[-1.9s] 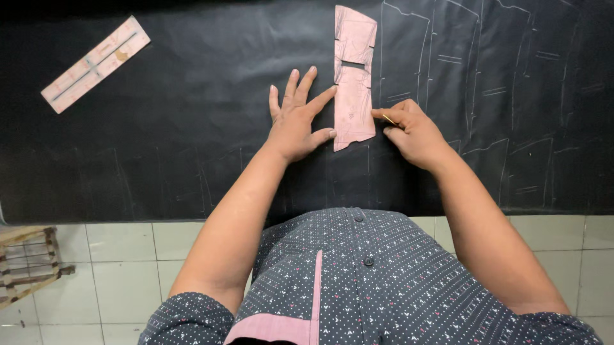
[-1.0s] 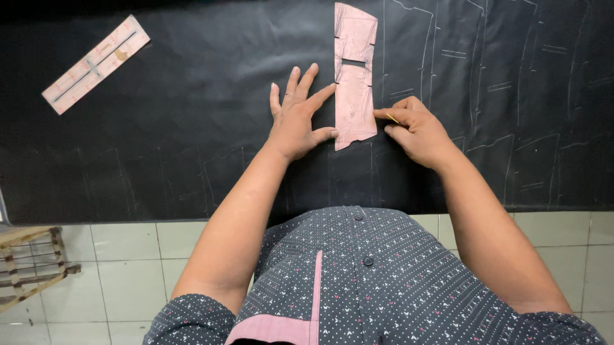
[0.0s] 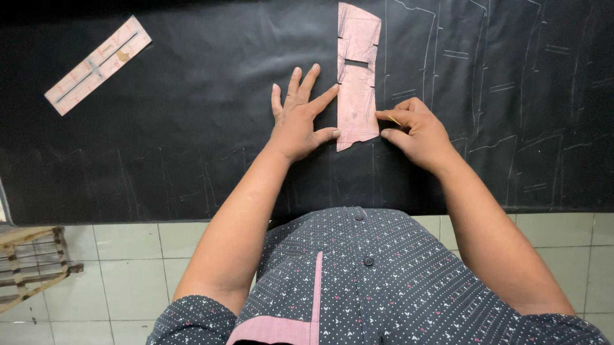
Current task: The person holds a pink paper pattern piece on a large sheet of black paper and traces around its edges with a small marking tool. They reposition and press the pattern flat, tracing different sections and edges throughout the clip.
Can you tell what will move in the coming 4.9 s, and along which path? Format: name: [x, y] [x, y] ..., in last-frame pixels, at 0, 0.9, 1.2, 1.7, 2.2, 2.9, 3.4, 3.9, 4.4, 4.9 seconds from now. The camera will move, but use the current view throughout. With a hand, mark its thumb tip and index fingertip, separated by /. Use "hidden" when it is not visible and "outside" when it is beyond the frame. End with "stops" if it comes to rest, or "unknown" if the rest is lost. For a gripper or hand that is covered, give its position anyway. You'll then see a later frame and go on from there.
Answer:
thin gold marking tool: [394, 120] [395, 119] [394, 119] [392, 121] [393, 122] [390, 117] [337, 142] [327, 112] [318, 83] [320, 33]
left hand: [337, 139]/[338, 89] [337, 138]/[337, 88] [337, 138]/[337, 90] [336, 139]/[337, 89] [337, 138]/[338, 88] [356, 141]/[357, 135] [383, 165]/[389, 149] [374, 161]/[375, 147] [346, 123]/[352, 109] [340, 115]/[338, 74]
right hand: [385, 135]/[378, 114] [390, 130]/[378, 114] [389, 129]/[377, 114] [387, 131]/[377, 114] [383, 135]/[378, 115] [379, 127]/[375, 114] [332, 136]/[334, 132] [333, 110]/[334, 107] [319, 76]/[321, 74] [321, 26]/[325, 24]

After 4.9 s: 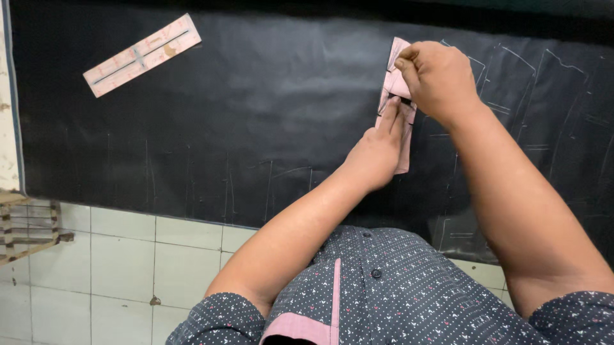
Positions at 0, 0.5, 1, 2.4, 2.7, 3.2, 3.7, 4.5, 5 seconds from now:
thin gold marking tool: [394, 67] [401, 34] [436, 46] [442, 133] [444, 153] [439, 191] [405, 192] [411, 139] [415, 106]
left hand: [391, 147]/[399, 108] [392, 145]/[401, 108] [394, 143]/[402, 107] [393, 157]/[411, 118] [391, 160]/[410, 120] [394, 165]/[409, 125] [394, 166]/[411, 126] [391, 167]/[408, 130] [390, 154]/[406, 131]
right hand: [398, 61]/[402, 59] [409, 30]/[410, 29] [442, 43]/[443, 44] [438, 134]/[439, 128] [440, 156]/[438, 149] [434, 192]/[433, 186] [402, 196]/[404, 191] [436, 163]/[433, 159] [422, 106]/[420, 100]

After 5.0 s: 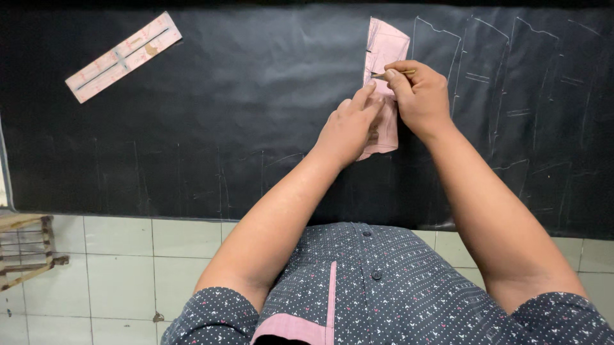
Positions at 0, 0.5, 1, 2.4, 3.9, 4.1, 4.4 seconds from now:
pink notched paper pattern piece: [382, 89] [382, 89] [382, 89] [397, 88] [337, 85] stops
thin gold marking tool: [386, 74] [391, 74] [406, 83] [396, 146] [367, 112] [369, 117] [369, 122]
left hand: [367, 126]/[381, 101] [367, 124]/[380, 97] [372, 136]/[382, 97] [329, 98]/[339, 87] [315, 158]/[319, 103] [312, 148]/[320, 103] [311, 151]/[319, 104]
right hand: [391, 73]/[389, 68] [390, 74]/[391, 69] [415, 75]/[414, 79] [396, 128]/[383, 126] [358, 121]/[350, 101] [361, 125]/[352, 107] [362, 130]/[351, 112]

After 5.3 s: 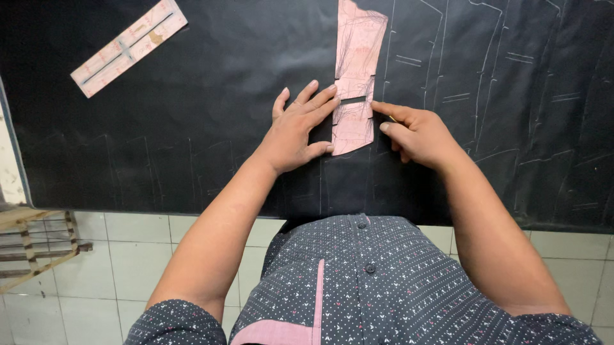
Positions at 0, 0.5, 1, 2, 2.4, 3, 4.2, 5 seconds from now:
thin gold marking tool: [391, 119] [392, 120] [391, 119] hidden hidden [335, 68] outside [379, 68]
left hand: [330, 152]/[338, 100] [331, 153]/[340, 100] [340, 139]/[350, 123] [387, 163]/[396, 143] [376, 154]/[374, 140] [370, 123]/[355, 93] [360, 113]/[360, 79] [355, 120]/[361, 76]
right hand: [385, 128]/[373, 106] [385, 130]/[374, 105] [385, 131]/[374, 109] [329, 133]/[330, 131] [340, 115]/[339, 110] [338, 61]/[345, 63] outside [382, 68]/[385, 65]

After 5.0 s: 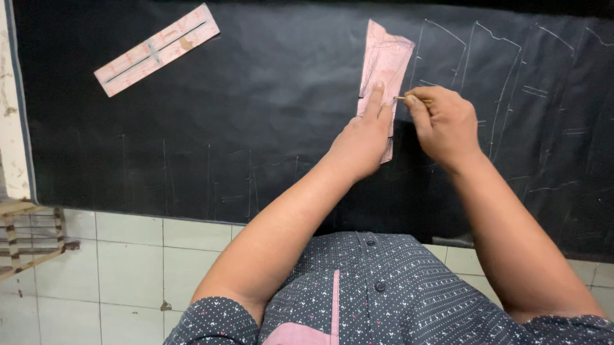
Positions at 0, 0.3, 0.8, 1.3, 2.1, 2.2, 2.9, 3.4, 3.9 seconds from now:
thin gold marking tool: [405, 98] [415, 102] [410, 145] [416, 151] [408, 172] [394, 176] [379, 123] [385, 119] [400, 123]
left hand: [375, 142]/[385, 102] [376, 138]/[383, 113] [376, 133]/[379, 120] [372, 151]/[386, 109] [374, 151]/[388, 111] [375, 150]/[390, 111] [368, 148]/[373, 91] stops
right hand: [409, 98]/[411, 96] [413, 102]/[414, 97] [410, 145]/[410, 140] [416, 154]/[415, 146] [406, 174]/[407, 169] [393, 181]/[393, 173] [388, 123]/[386, 119] [388, 121]/[391, 117] [406, 119]/[403, 114]

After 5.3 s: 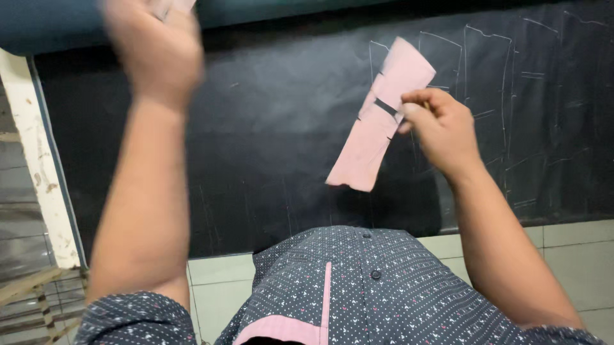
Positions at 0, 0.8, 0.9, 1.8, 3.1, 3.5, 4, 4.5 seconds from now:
pink notched paper pattern piece: [382, 117] [346, 112] [346, 112] [345, 114] [346, 114] [344, 109] stops
thin gold marking tool: hidden hidden [395, 131] [400, 135] [397, 136] [389, 139] [335, 150] [334, 120]
rectangular pink slotted template strip: [178, 7] [164, 25] [164, 25] [164, 25] [164, 25] [164, 25] hidden hidden
left hand: [178, 8]/outside [330, 165]/[325, 113] [328, 165]/[327, 111] [329, 167]/[327, 114] [330, 168]/[326, 115] [332, 157]/[344, 137] [373, 181]/[370, 170] [368, 180]/[364, 165]
right hand: [408, 109]/[405, 100] [377, 135]/[365, 130] [379, 137]/[367, 132] [379, 139]/[366, 133] [378, 140]/[367, 135] [376, 146]/[366, 135] [334, 143]/[337, 140] [338, 121]/[336, 118]

